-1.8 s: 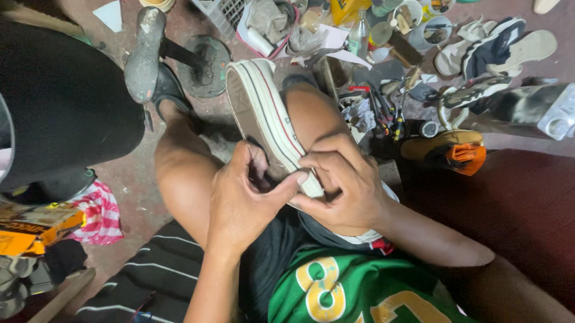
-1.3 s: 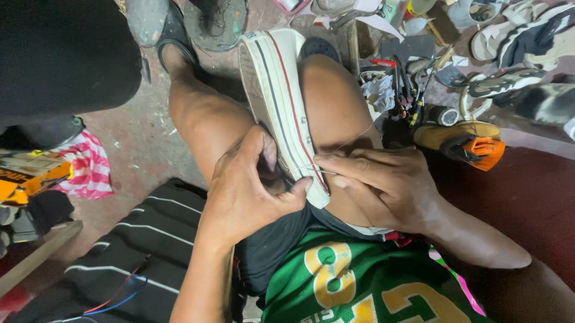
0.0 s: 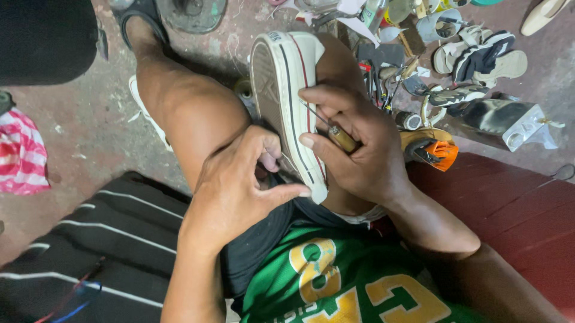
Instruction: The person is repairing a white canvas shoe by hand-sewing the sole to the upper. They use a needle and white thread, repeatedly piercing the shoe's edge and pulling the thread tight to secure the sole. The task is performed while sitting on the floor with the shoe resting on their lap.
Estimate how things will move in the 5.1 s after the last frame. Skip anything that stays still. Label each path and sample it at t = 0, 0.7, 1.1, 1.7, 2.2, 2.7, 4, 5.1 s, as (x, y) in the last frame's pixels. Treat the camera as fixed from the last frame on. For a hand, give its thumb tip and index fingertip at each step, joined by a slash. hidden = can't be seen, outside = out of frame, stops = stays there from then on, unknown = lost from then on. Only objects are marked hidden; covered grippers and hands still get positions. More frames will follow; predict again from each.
white canvas sneaker with brown sole: (286, 109) (271, 105) (273, 105) (270, 105) (270, 111) (266, 116) (277, 119) (293, 123)
wooden-handled sewing awl: (338, 135) hidden hidden hidden hidden (310, 157) (338, 155) (356, 153)
white sewing thread: (286, 161) (285, 159) (286, 159) (283, 156) (280, 158) (278, 160) (271, 168) (302, 175)
left hand: (306, 190)/(273, 154) (305, 181)/(261, 152) (307, 183)/(264, 152) (309, 181)/(261, 154) (306, 180)/(261, 150) (302, 180)/(261, 150) (275, 189)/(223, 152) (292, 187)/(281, 185)
right hand: (302, 140)/(309, 97) (346, 170)/(320, 153) (336, 169)/(315, 152) (353, 186)/(316, 147) (341, 171)/(314, 151) (327, 163)/(306, 156) (317, 161)/(322, 155) (335, 159)/(335, 152)

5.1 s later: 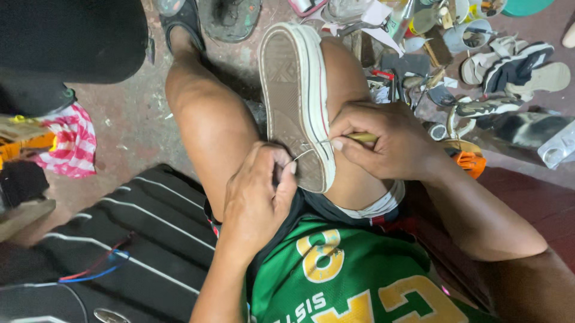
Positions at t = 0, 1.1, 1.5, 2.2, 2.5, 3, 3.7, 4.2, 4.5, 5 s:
white canvas sneaker with brown sole: (296, 108) (281, 105) (275, 104) (274, 104) (271, 100) (281, 87) (268, 98) (271, 96) (270, 103) (270, 101)
wooden-handled sewing awl: (354, 137) (340, 137) (310, 139) (318, 135) (322, 132) (358, 125) (359, 141) (313, 145) (318, 146) (326, 148)
white sewing thread: (302, 154) (291, 148) (289, 147) (289, 147) (281, 145) (324, 136) (323, 150) (296, 145) (338, 141) (320, 128)
left hand: (292, 166)/(282, 163) (278, 149)/(281, 141) (281, 152)/(274, 148) (279, 151)/(270, 146) (313, 152)/(273, 131) (319, 155)/(290, 122) (280, 160)/(284, 125) (310, 160)/(285, 88) (312, 169)/(279, 93) (311, 161)/(261, 84)
right hand: (334, 142)/(334, 136) (323, 144)/(316, 134) (319, 141)/(319, 138) (307, 152)/(344, 135) (310, 147)/(346, 129) (342, 141)/(373, 124) (340, 159)/(342, 150) (301, 151)/(304, 149) (437, 32)/(446, 25) (360, 137)/(347, 116)

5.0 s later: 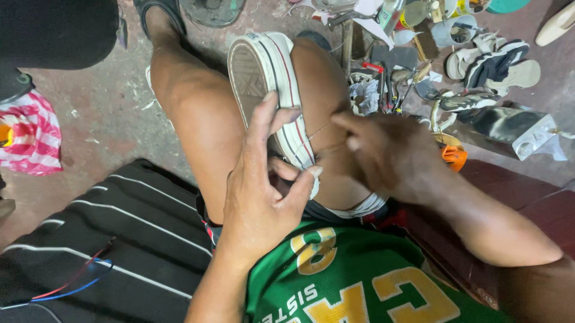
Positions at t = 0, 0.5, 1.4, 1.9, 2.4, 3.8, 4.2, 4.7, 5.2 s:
wooden-handled sewing awl: (328, 159) (335, 161) (324, 149) (318, 153) (314, 154) (333, 144) (332, 144) (320, 140) (374, 122)
white sewing thread: (316, 133) (274, 160) (281, 159) (271, 159) (244, 160) (239, 162) (280, 167) (274, 164) (334, 149)
left hand: (312, 173)/(263, 92) (255, 169)/(254, 147) (266, 167)/(257, 155) (275, 169)/(258, 158) (194, 161)/(182, 178) (170, 164)/(162, 156) (291, 168)/(270, 166) (249, 174)/(243, 186) (291, 166)/(264, 163)
right hand: (357, 143)/(345, 121) (315, 190)/(303, 140) (294, 174)/(292, 134) (291, 172)/(285, 135) (288, 168)/(290, 136) (302, 186)/(322, 132) (301, 183)/(317, 133) (302, 185)/(315, 135) (356, 131)/(353, 147)

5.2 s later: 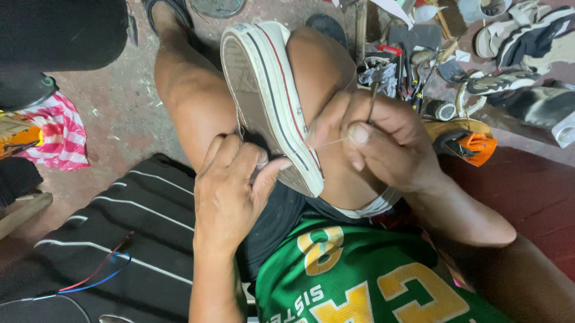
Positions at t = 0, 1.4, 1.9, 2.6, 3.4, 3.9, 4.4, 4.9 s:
white canvas sneaker with brown sole: (268, 106) (273, 102) (277, 100) (269, 101) (273, 112) (272, 113) (283, 110) (287, 113)
wooden-handled sewing awl: (370, 115) hidden hidden hidden (340, 129) (331, 137) (344, 128) (352, 124)
white sewing thread: (329, 144) (222, 104) (226, 99) (218, 101) (215, 109) (216, 109) (249, 128) (281, 143)
left hand: (287, 161)/(259, 159) (307, 170)/(266, 143) (311, 172)/(271, 141) (307, 162)/(263, 142) (306, 173)/(261, 149) (307, 170)/(261, 148) (250, 155)/(231, 170) (283, 172)/(239, 122)
right hand: (350, 126)/(348, 142) (337, 160)/(312, 143) (344, 157)/(313, 141) (332, 160)/(312, 141) (321, 142)/(322, 134) (313, 147)/(326, 142) (321, 140)/(335, 135) (327, 133)/(339, 131)

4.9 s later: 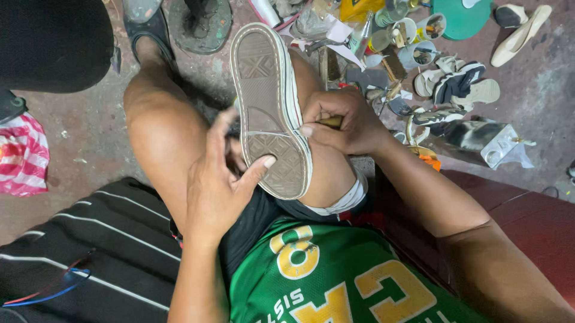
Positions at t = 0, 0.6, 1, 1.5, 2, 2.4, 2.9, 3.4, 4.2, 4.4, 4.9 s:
white canvas sneaker with brown sole: (271, 109) (266, 110) (257, 115) (252, 115) (258, 112) (261, 111) (263, 110) (257, 109) (256, 112) (255, 107) (256, 99)
wooden-handled sewing awl: (327, 122) (298, 136) (311, 132) (309, 137) (306, 142) (286, 142) (285, 141) (281, 139) (304, 133) (307, 131) (336, 133)
white sewing thread: (266, 134) (265, 145) (252, 153) (247, 162) (260, 161) (248, 157) (266, 151) (264, 147) (262, 148) (280, 142) (302, 143)
left hand: (267, 161)/(229, 113) (280, 164)/(255, 141) (294, 182)/(246, 145) (284, 178)/(243, 149) (243, 160)/(239, 147) (208, 173)/(217, 170) (250, 151)/(256, 140) (261, 157)/(256, 147) (270, 154)/(254, 143) (291, 155)/(247, 130) (298, 148)/(285, 129)
right hand: (306, 130)/(316, 128) (297, 143)/(305, 134) (281, 144)/(298, 139) (266, 158)/(288, 148) (285, 146)/(301, 141) (288, 146)/(300, 140) (288, 146)/(302, 138) (284, 143)/(297, 135) (293, 149)/(329, 127) (303, 138)/(335, 126) (316, 145)/(327, 128)

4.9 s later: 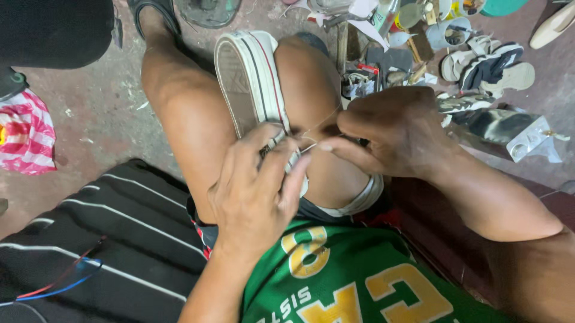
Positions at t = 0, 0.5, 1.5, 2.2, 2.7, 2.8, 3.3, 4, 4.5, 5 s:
white canvas sneaker with brown sole: (255, 103) (259, 105) (258, 105) (262, 113) (266, 109) (259, 109) (256, 112) (256, 111) (263, 103) (268, 107)
wooden-handled sewing awl: (345, 137) (338, 142) hidden (308, 151) (315, 146) (308, 146) (303, 152) (302, 148) (302, 127) (344, 137)
white sewing thread: (307, 147) (308, 152) (317, 111) (268, 154) (268, 152) (262, 153) (258, 162) (247, 158) (261, 142) (289, 143)
left hand: (302, 156)/(287, 138) (269, 158)/(269, 121) (304, 167)/(253, 84) (262, 160)/(249, 149) (257, 160)/(247, 154) (249, 165)/(242, 163) (254, 170)/(230, 174) (183, 169)/(202, 167) (256, 146)/(237, 146) (245, 156)/(248, 153)
right hand: (322, 150)/(335, 131) (321, 152)/(323, 141) (392, 106)/(384, 86) (282, 170)/(276, 132) (284, 167)/(280, 126) (280, 168)/(275, 128) (278, 166)/(272, 138) (277, 174)/(277, 121) (284, 176)/(291, 110) (319, 149)/(326, 136)

